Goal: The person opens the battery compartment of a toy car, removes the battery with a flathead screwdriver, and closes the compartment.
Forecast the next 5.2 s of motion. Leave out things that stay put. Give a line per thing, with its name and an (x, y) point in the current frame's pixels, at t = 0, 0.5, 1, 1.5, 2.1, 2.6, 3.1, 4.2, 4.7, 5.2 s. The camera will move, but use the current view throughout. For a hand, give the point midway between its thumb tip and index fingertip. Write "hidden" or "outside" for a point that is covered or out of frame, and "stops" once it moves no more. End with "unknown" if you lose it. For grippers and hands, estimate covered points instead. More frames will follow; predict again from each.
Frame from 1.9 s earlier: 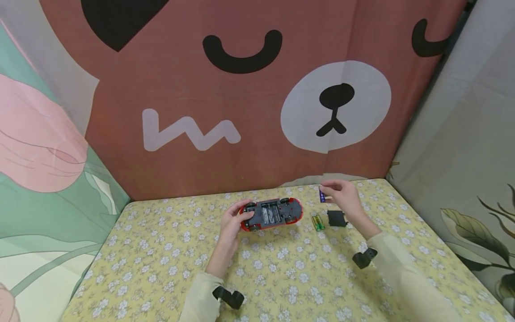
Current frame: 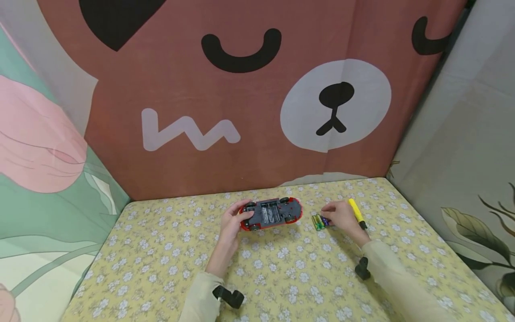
black battery cover: (336, 219) (336, 219) (336, 219) (337, 218) (337, 215) (336, 209) (335, 197) (316, 188) (299, 194) (281, 204)
right hand: (324, 213) (323, 212) (340, 205) (342, 212) (341, 211) (339, 204) (340, 192) (321, 183) (304, 186) (285, 196)

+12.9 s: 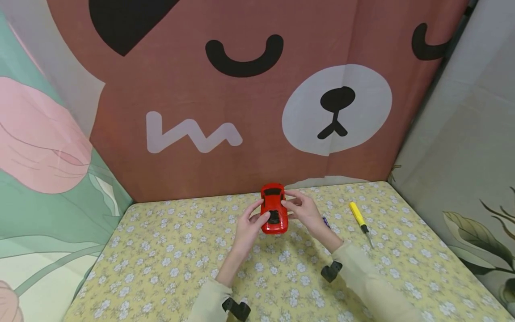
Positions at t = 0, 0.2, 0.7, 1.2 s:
red toy car: (274, 209) (274, 210) (272, 217) (271, 225)
left hand: (269, 207) (269, 208) (268, 216) (268, 223)
right hand: (284, 197) (284, 199) (282, 209) (280, 217)

